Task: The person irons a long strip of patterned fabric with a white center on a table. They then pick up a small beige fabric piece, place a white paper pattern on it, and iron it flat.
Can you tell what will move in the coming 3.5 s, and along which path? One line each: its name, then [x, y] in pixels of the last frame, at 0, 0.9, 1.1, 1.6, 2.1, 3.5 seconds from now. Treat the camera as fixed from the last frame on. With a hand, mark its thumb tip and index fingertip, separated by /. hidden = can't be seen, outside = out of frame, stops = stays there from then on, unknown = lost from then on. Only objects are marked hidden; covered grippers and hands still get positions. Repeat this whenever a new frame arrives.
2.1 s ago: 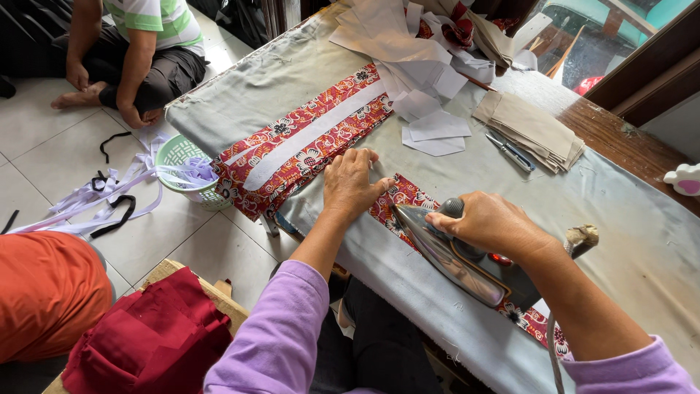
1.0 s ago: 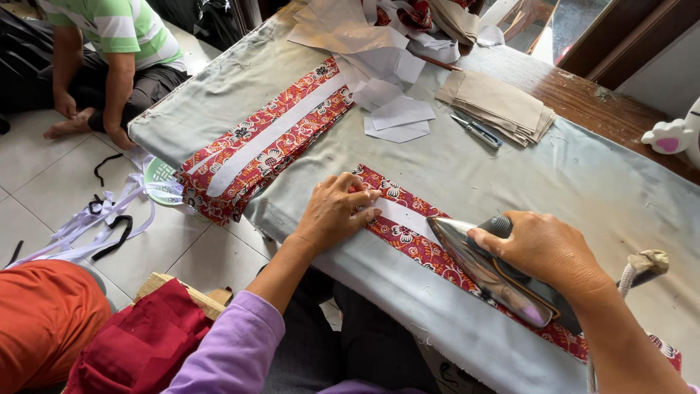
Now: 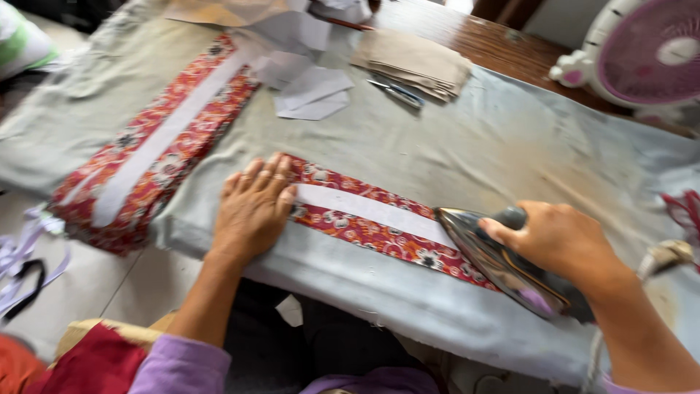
grey clothes iron: [512, 263] [558, 280] [551, 280] [546, 279] [550, 279] [564, 195]
red patterned fabric strip with white center: [410, 227] [410, 227] [410, 227] [410, 227] [410, 227] [437, 232]
left hand: [293, 198]/[288, 165] [286, 193]/[269, 162] [287, 196]/[268, 163] [287, 196]/[268, 162] [287, 194]/[268, 162] [284, 177]/[273, 179]
right hand: [485, 231]/[524, 244] [566, 222]/[592, 238] [565, 222]/[591, 260] [566, 222]/[592, 261] [566, 222]/[593, 260] [565, 328]/[546, 322]

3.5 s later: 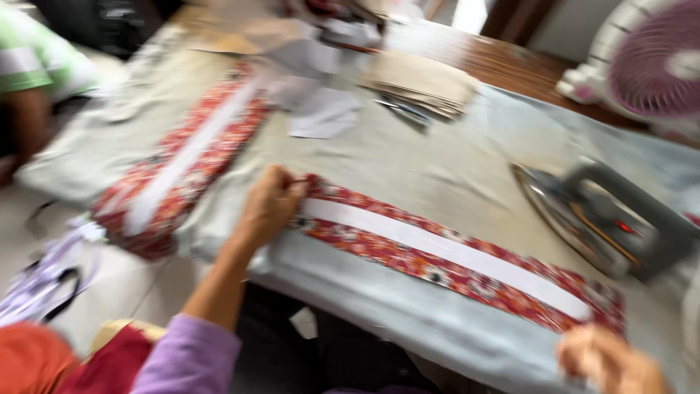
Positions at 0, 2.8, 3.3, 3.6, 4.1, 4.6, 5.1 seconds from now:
red patterned fabric strip with white center: [454, 251] [210, 157] stops
bunch of large white interfacing pieces: [257, 42] outside outside outside outside stops
bunch of long white interfacing strips: [287, 77] [287, 77] [287, 77] [287, 77] [287, 77] [241, 9] [480, 33]
right hand: [584, 357]/[565, 349] [264, 32]/[272, 12] outside [467, 33]/[444, 27] [357, 12]/[351, 9] [278, 50]/[284, 38] [478, 41]/[492, 37]

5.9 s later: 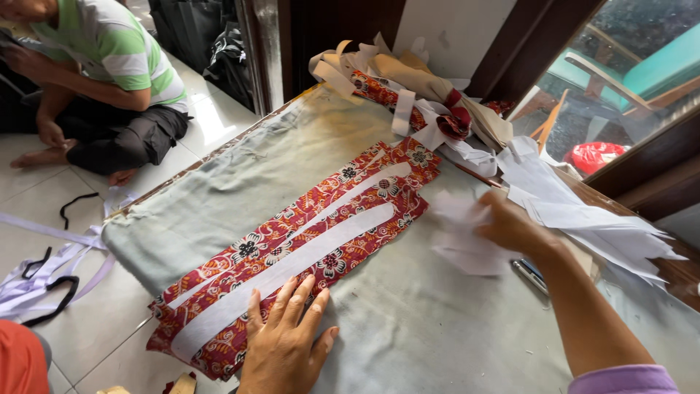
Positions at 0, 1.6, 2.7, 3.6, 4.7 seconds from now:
red patterned fabric strip with white center: [282, 274] [264, 171] [283, 249] [294, 241] [233, 181]
stack of red patterned fabric strips: [282, 239] [282, 239] [297, 275] [308, 265] [245, 202]
left hand: [336, 334]/[329, 297] [240, 298]/[237, 307] [166, 361]/[172, 347] [195, 357]/[195, 350] [132, 264]/[133, 253]
right hand: [471, 238]/[473, 215] [436, 25]/outside [374, 278]/[356, 278] [379, 219]/[384, 234] [337, 160]/[342, 151]

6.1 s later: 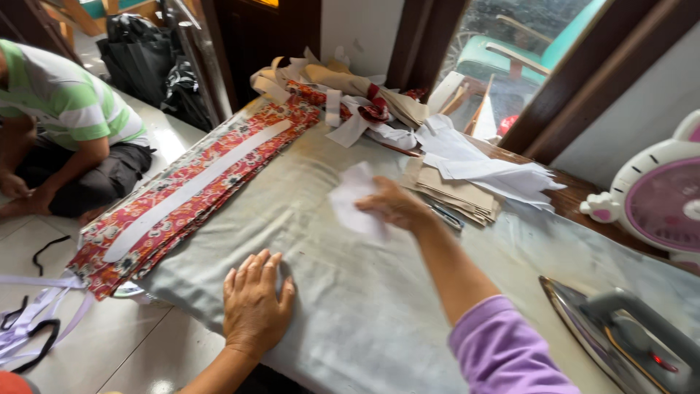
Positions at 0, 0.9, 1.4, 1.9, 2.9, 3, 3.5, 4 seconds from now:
pile of small white pattern pieces: [359, 202] [308, 232] stops
small beige fabric piece: [454, 190] [436, 182] [431, 274] [461, 347] [462, 344] [462, 346] [461, 357] [461, 357]
white pentagon pattern piece: hidden hidden hidden hidden hidden hidden [312, 233] [388, 312]
left hand: [289, 290]/[278, 262] [288, 290]/[275, 267] [289, 292]/[278, 270] [439, 381]/[437, 381] [436, 380]/[432, 368] [426, 373]/[429, 370] [336, 262]/[295, 228] [384, 313]/[370, 280]
right hand: [355, 212]/[360, 196] [460, 195]/[450, 193] [466, 299]/[463, 304] outside outside/[484, 392] outside outside outside/[506, 391]

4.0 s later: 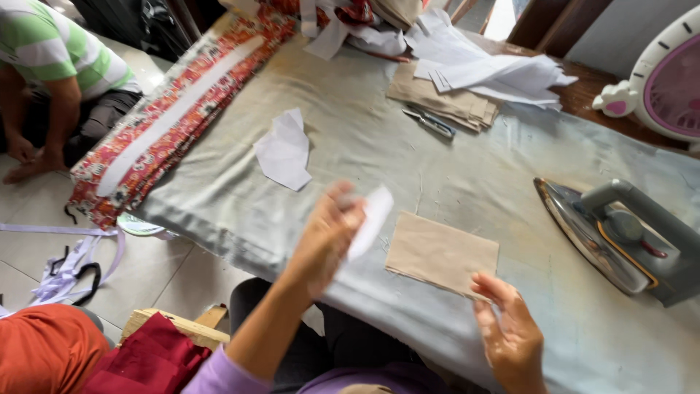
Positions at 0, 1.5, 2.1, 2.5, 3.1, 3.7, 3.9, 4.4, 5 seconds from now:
grey clothes iron: [615, 239] [615, 239] [615, 239] [605, 239] [529, 263] [586, 238] stops
white pentagon pattern piece: [370, 221] [444, 256] [443, 254] [447, 255] [447, 255] [447, 255] [447, 255] [450, 253] [430, 257]
left hand: [359, 219]/[349, 191] [409, 247]/[407, 226] [410, 247]/[404, 225] [352, 235]/[346, 224] [321, 237]/[321, 229] [435, 298]/[430, 264] [433, 294]/[429, 261] [433, 292]/[428, 261] [417, 287]/[417, 255]
right hand: [481, 311]/[481, 282] [474, 272]/[482, 287] [478, 273]/[491, 277] [597, 208]/[639, 215] [512, 241]/[542, 253] [569, 220]/[580, 211] [498, 262]/[500, 267] [482, 266]/[489, 272] [578, 213]/[621, 202]

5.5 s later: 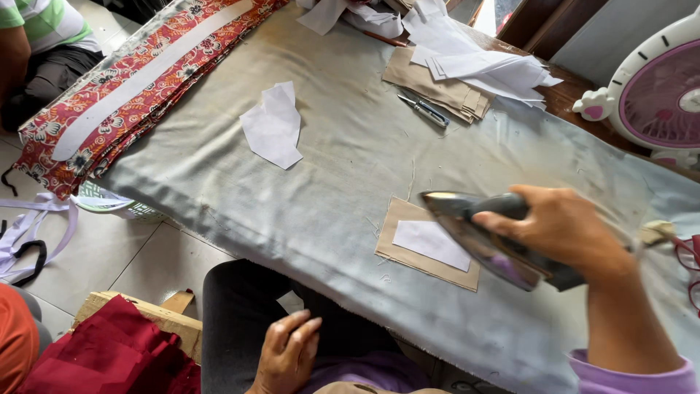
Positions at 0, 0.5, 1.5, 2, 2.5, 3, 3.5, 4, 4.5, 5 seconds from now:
grey clothes iron: [498, 239] [434, 246] [435, 248] [448, 248] [462, 249] [482, 251] [491, 247] [428, 245] stops
left hand: [315, 339]/[317, 323] [310, 334]/[312, 329] [389, 284]/[381, 263] [389, 285]/[382, 262] [415, 278]/[403, 248] [410, 283]/[402, 243] [381, 310]/[377, 275] [303, 327]/[305, 314] [280, 158]/[263, 126] [291, 125]/[275, 95]
right hand: [483, 225]/[512, 226] [406, 238]/[443, 232] [410, 224]/[453, 226] [423, 217]/[467, 224] [438, 216]/[479, 224] [458, 218]/[498, 227] [466, 220]/[504, 228] [403, 233]/[443, 229] stops

